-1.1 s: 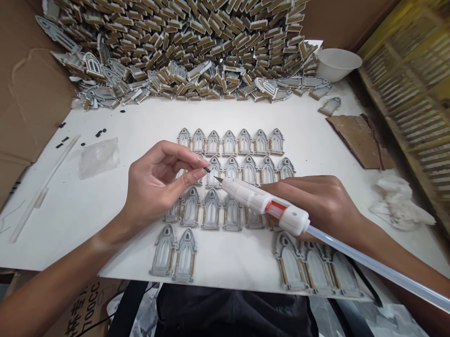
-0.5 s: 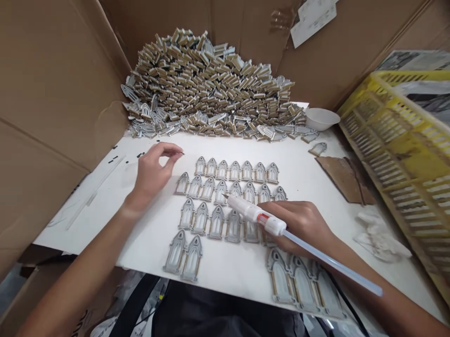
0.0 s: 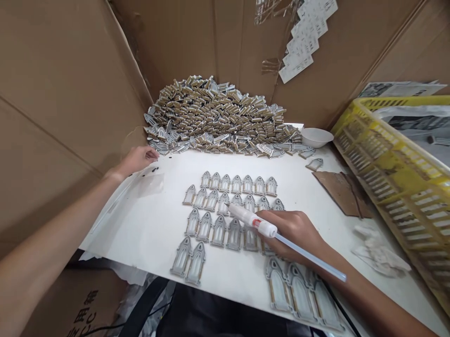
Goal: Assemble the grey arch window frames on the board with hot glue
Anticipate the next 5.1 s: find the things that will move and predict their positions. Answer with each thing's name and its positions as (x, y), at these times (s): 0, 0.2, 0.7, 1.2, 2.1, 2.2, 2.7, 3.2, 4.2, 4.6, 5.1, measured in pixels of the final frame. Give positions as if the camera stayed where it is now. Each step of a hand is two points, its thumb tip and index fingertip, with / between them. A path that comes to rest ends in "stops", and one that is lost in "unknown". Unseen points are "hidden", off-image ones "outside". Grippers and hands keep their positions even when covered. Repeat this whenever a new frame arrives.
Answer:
left hand: (162, 157)/(159, 158) (163, 160)/(160, 160) (164, 163)/(161, 163) (163, 163)/(160, 163) (178, 152)/(177, 149) (178, 152)/(177, 149) (159, 158)/(157, 155) (163, 162)/(163, 158) (163, 162)/(163, 158) (159, 164)/(158, 162) (161, 168)/(158, 166)

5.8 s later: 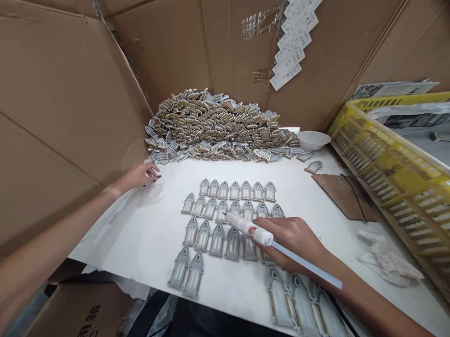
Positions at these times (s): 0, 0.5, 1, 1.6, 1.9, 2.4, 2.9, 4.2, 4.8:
left hand: (161, 174)/(159, 173) (156, 175)/(152, 175) (156, 179)/(154, 177) (157, 178)/(155, 176) (157, 176)/(156, 176) (158, 176)/(156, 176) (158, 175)/(155, 175) (156, 178)/(152, 180) (156, 178)/(153, 179)

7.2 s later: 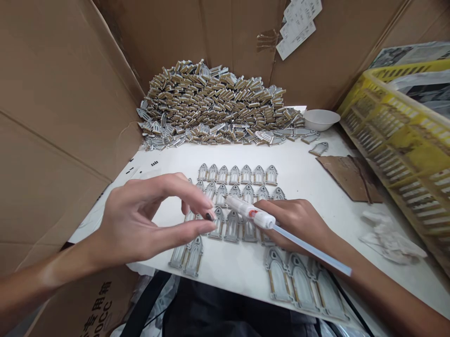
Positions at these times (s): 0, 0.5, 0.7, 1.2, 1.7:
small black plastic piece: (210, 217) (206, 199) (202, 192) (185, 172) (177, 163)
left hand: (210, 226)/(212, 211) (205, 198)/(215, 194) (198, 191)/(205, 188) (140, 162)/(137, 161) (175, 162)/(172, 162)

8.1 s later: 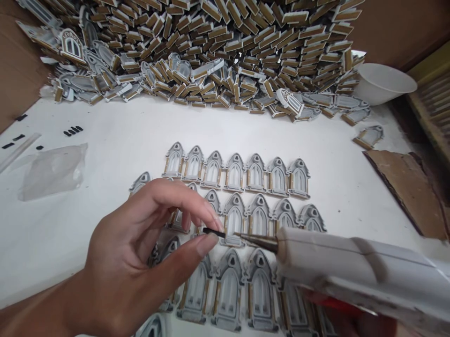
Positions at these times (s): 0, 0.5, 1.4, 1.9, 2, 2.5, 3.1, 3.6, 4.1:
white hot glue gun: hidden outside (401, 228) (386, 225) (386, 226) (391, 227) (370, 216) (368, 217) (377, 198)
grey arch window frame: (174, 160) (174, 160) (174, 160) (174, 160) (174, 160) (174, 160) (155, 174) (129, 152) (79, 119)
small black plastic piece: (214, 232) (218, 240) outside hidden hidden hidden hidden hidden hidden
left hand: (203, 240)/(207, 221) (209, 244)/(212, 232) outside (49, 133)/(47, 125) (52, 134)/(49, 125) (49, 129)/(46, 120) (167, 169)/(169, 150) (138, 150)/(150, 137) (110, 133)/(119, 123)

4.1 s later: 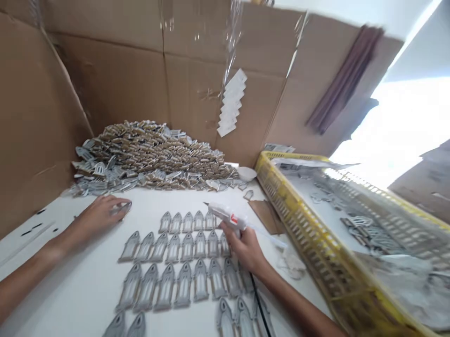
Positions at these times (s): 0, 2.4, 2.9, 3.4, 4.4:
white hot glue gun: (228, 217) hidden hidden (308, 265) (271, 265)
grey arch window frame: (121, 206) (152, 213) stops
small clear plastic bag: hidden hidden (252, 169) (246, 160) (220, 178)

